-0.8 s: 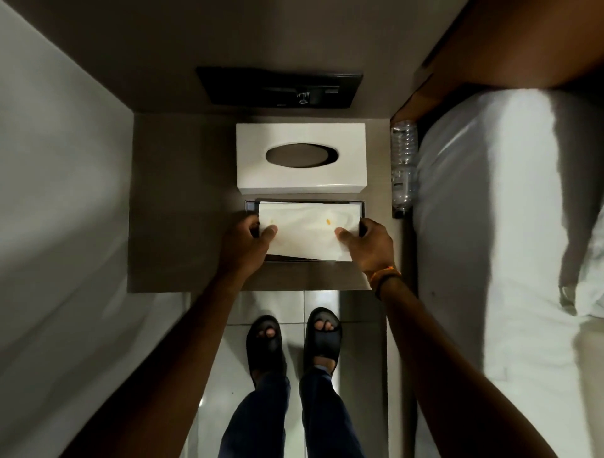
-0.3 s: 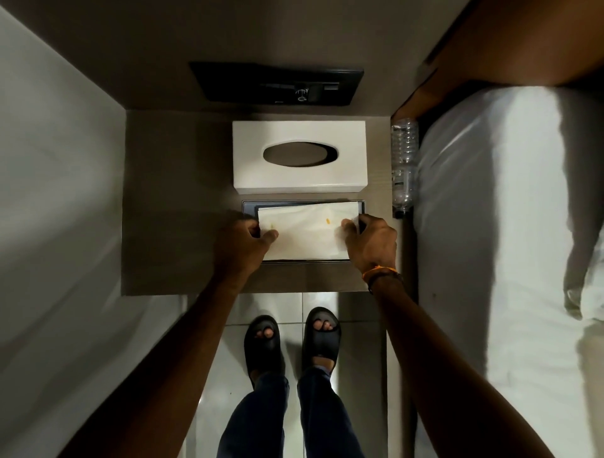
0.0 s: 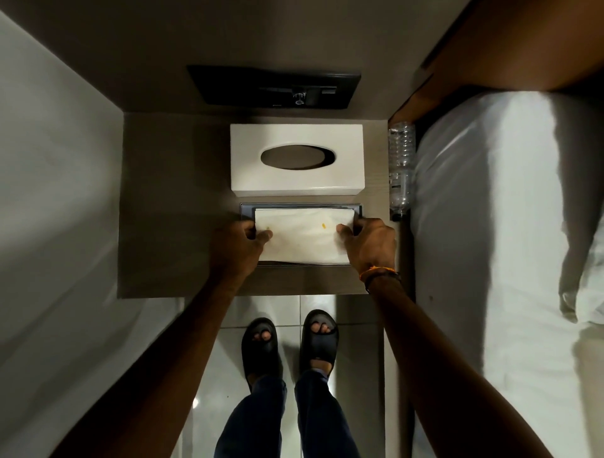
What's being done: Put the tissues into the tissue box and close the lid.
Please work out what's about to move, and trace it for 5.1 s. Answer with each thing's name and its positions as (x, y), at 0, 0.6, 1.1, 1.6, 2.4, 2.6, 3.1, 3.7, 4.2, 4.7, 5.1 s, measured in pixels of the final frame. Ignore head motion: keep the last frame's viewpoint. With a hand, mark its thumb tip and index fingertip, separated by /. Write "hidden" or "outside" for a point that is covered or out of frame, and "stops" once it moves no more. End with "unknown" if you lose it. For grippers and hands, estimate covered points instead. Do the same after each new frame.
white tissue box lid with oval slot: (297, 158) (297, 158) (300, 147) (313, 217) (305, 230) (305, 229) (304, 231) (305, 234) stops
left hand: (269, 229)/(261, 234) (240, 185)/(232, 200) (240, 151)/(236, 152) (245, 223)/(240, 218) (248, 235)/(240, 228) (246, 230)/(238, 227) (245, 231)/(238, 228) (242, 238)/(233, 228) (243, 239)/(235, 233) (243, 241)/(235, 236) (242, 236)/(238, 240)
right hand: (340, 223)/(349, 228) (380, 176)/(378, 180) (354, 149)/(355, 150) (377, 215)/(386, 208) (354, 232)/(364, 225) (353, 236)/(362, 226) (352, 242)/(361, 228) (359, 248)/(366, 233) (357, 247)/(364, 236) stops

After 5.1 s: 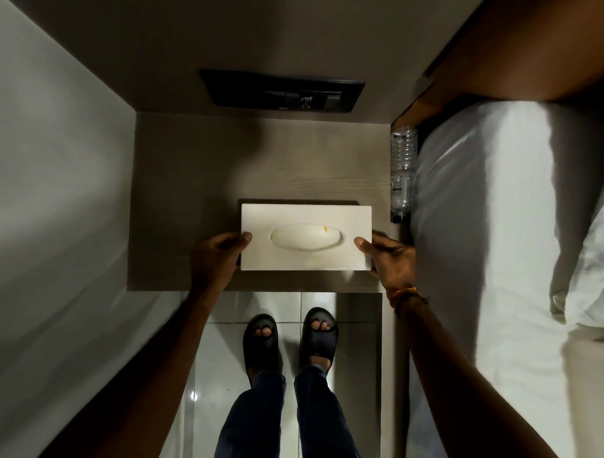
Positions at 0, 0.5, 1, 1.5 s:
right hand: (355, 245)/(361, 236) (354, 237)/(365, 219) (304, 235)/(311, 232) (296, 231)/(300, 228)

